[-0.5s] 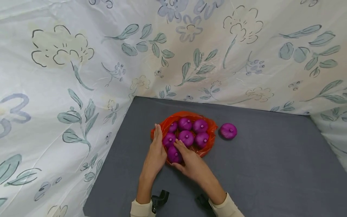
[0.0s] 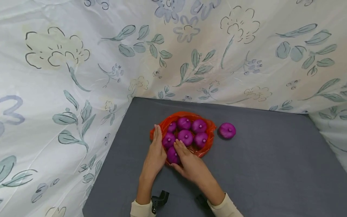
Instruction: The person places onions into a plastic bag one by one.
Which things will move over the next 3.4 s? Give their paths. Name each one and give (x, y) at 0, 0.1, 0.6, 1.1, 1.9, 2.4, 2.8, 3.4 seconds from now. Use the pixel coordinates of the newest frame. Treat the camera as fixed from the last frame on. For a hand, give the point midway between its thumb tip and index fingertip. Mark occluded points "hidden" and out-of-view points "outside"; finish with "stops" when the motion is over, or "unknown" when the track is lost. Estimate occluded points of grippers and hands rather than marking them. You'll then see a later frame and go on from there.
right hand: (174, 155) (174, 154) (189, 139) (201, 132) (233, 125) (242, 124) (244, 125) (235, 126)

